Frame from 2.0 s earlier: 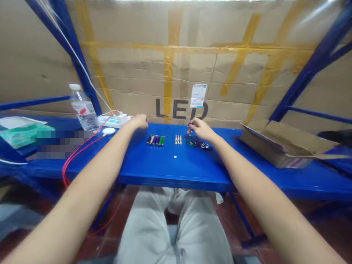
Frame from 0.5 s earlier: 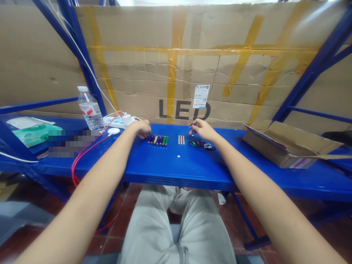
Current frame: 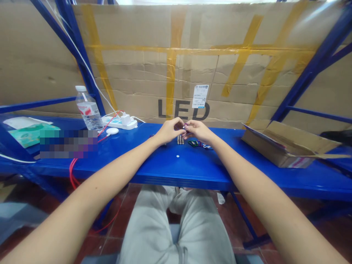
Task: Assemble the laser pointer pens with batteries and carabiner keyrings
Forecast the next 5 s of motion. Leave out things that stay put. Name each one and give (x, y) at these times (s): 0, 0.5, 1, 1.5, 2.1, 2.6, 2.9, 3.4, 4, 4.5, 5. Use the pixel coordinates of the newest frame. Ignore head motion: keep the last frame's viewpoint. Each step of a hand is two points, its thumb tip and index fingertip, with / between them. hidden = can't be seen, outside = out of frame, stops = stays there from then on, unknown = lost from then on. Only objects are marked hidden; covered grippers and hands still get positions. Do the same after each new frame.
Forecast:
purple laser pointer pen: (186, 127) (183, 126) (183, 127) (183, 128) (182, 129) (185, 128) (195, 124) hidden hidden hidden (199, 131)
small pen end cap: (183, 127) (180, 125) (180, 126) (180, 126) (180, 128) (183, 127) (194, 123) hidden hidden hidden hidden
left hand: (185, 131)/(184, 128) (180, 127)/(178, 127) (181, 126)/(180, 125) (181, 129)/(180, 128) (179, 131)/(179, 131) (174, 126)/(174, 125) (152, 122)/(152, 120) (147, 131)/(149, 131) (149, 133)/(151, 135) (148, 133)/(151, 134) (146, 126)/(149, 126)
right hand: (182, 125)/(186, 127) (185, 130)/(179, 123) (182, 131)/(178, 132) (182, 130)/(178, 130) (183, 129)/(182, 132) (185, 128)/(185, 132) (195, 124)/(194, 128) (206, 133)/(207, 135) (207, 135)/(208, 135) (208, 135)/(206, 133) (200, 131)/(197, 129)

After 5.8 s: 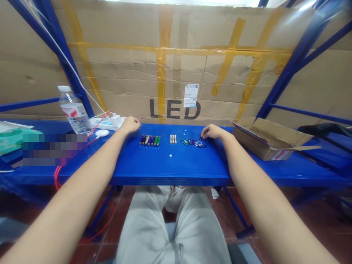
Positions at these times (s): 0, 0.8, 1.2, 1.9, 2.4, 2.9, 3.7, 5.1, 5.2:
purple laser pointer pen: (202, 137) (206, 150) (204, 149) stops
left hand: (138, 128)/(141, 128) (138, 128)/(142, 127) (138, 128)/(141, 127) (139, 128)/(142, 128) (139, 131)/(140, 130) (141, 132)/(140, 132) (143, 137)/(145, 135) (141, 140)/(141, 136) (140, 139)/(141, 135)
right hand: (205, 138)/(202, 137) (208, 149)/(209, 144) (207, 148)/(207, 144) (206, 147)/(208, 144) (211, 139)/(211, 138) (209, 133)/(211, 135) stops

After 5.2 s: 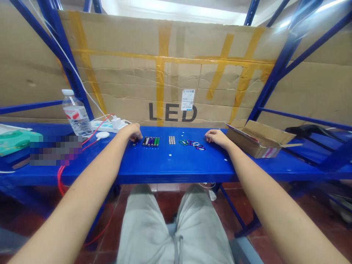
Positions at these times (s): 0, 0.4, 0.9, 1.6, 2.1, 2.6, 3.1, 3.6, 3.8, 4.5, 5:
purple laser pointer pen: (136, 139) (163, 135) (172, 151) (172, 151) (178, 141) (183, 132) (196, 127) (196, 127) (196, 128) (189, 127) (188, 136)
left hand: (140, 140)/(140, 137) (165, 131)/(167, 130) (180, 144)/(180, 144) (167, 141)/(169, 143) (178, 152)/(178, 151) (183, 133)/(182, 131) (168, 140)/(173, 143) (168, 141)/(174, 145) (169, 143)/(177, 147) (178, 147)/(178, 148) (179, 148)/(179, 148)
right hand: (206, 136)/(206, 137) (203, 131)/(203, 132) (201, 134)/(201, 134) (201, 134)/(201, 136) (201, 133)/(201, 134) (185, 138)/(185, 140) (195, 131)/(194, 129) (195, 131)/(194, 130) (195, 132)/(194, 130) (186, 130)/(184, 130) (187, 138)/(180, 137)

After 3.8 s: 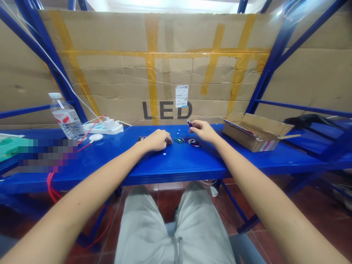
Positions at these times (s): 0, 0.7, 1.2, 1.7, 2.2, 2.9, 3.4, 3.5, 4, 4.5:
purple laser pointer pen: (190, 125) (183, 124) (182, 133) (182, 133) (182, 132) (182, 133) (180, 134) stops
silver button battery: hidden hidden hidden hidden hidden (174, 145) (178, 133) stops
left hand: (164, 142)/(172, 145) (173, 145)/(173, 147) (174, 146)/(174, 147) (174, 146)/(176, 144) (174, 147)/(176, 147) (174, 148)/(174, 149) (177, 133)/(178, 135) stops
right hand: (190, 129)/(189, 127) (181, 128)/(178, 128) (182, 136)/(175, 135) (183, 135)/(175, 134) (183, 135)/(176, 135) (183, 136)/(176, 135) (181, 136)/(176, 136) (180, 137)/(175, 138) stops

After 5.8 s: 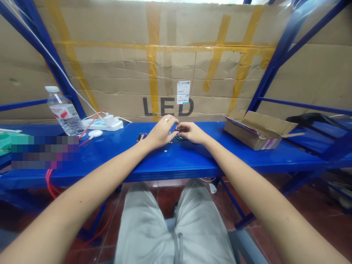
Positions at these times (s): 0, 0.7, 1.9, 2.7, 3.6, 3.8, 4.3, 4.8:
purple laser pointer pen: (179, 130) (179, 130) (181, 137) (184, 127) (183, 130) stops
silver button battery: hidden hidden hidden hidden hidden (180, 146) (183, 131) (183, 131)
left hand: (177, 131)/(178, 128) (177, 132)/(177, 131) (171, 137)/(173, 141) (179, 144)/(179, 146) (180, 147)/(182, 145) (180, 147)/(179, 149) (181, 133)/(183, 132) (181, 133)/(182, 132)
right hand: (179, 136)/(176, 132) (178, 136)/(178, 133) (182, 143)/(180, 142) (185, 128)/(183, 126) (184, 135)/(184, 129) (184, 136)/(183, 130) (182, 138)/(182, 132) (181, 138)/(181, 132)

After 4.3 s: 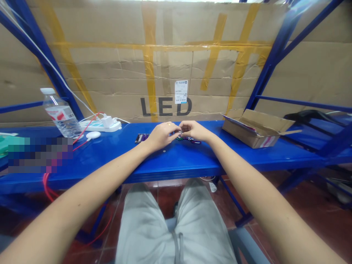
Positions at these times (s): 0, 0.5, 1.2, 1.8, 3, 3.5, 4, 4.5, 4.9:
purple laser pointer pen: (181, 130) (181, 130) (180, 133) (179, 139) stops
silver button battery: hidden hidden hidden (170, 140) (177, 135) hidden hidden hidden hidden
silver button battery: hidden hidden hidden hidden hidden (170, 142) (170, 142) (175, 133) (177, 135)
left hand: (179, 133)/(181, 132) (179, 133)/(181, 132) (177, 132)/(179, 132) (169, 141)/(170, 142) (177, 134)/(177, 136) (171, 134)/(173, 135) (169, 142)/(171, 144) (174, 133)/(175, 133) (177, 135)/(178, 137)
right hand: (181, 137)/(180, 132) (180, 138)/(180, 132) (181, 137)/(181, 132) (179, 144)/(178, 139) stops

